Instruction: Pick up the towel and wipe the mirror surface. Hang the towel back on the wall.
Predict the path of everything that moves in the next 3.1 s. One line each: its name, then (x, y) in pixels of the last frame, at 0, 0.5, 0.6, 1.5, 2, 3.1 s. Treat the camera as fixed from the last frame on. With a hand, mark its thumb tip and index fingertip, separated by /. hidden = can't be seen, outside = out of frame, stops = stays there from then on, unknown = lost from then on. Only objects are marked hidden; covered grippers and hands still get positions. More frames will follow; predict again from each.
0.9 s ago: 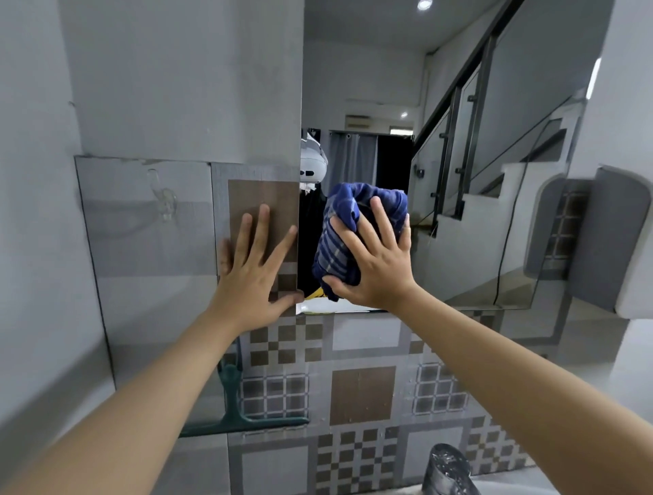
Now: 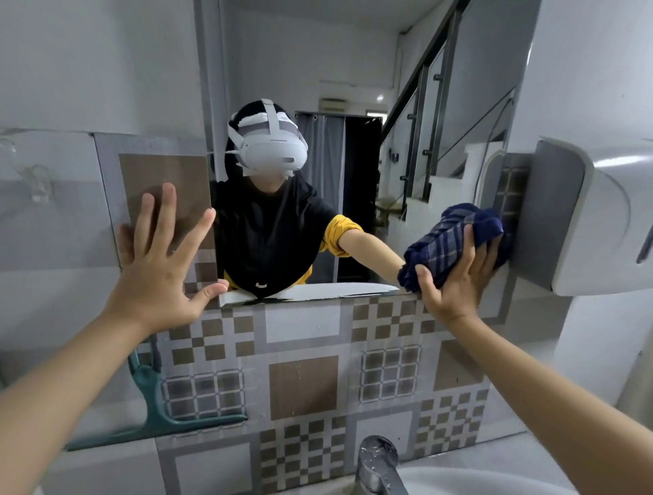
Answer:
blue plaid towel: (452, 245) (354, 272) (323, 275) (100, 325) (28, 368) (36, 242)
left hand: (230, 288)/(211, 211) (229, 287)/(212, 209) (227, 281)/(210, 209) (100, 274)/(106, 253) outside/(27, 251) outside
right hand: (420, 261)/(467, 224) (317, 286)/(373, 251) (284, 293)/(340, 254) (171, 278)/(140, 255) (45, 282)/(44, 252) (35, 169)/(51, 166)

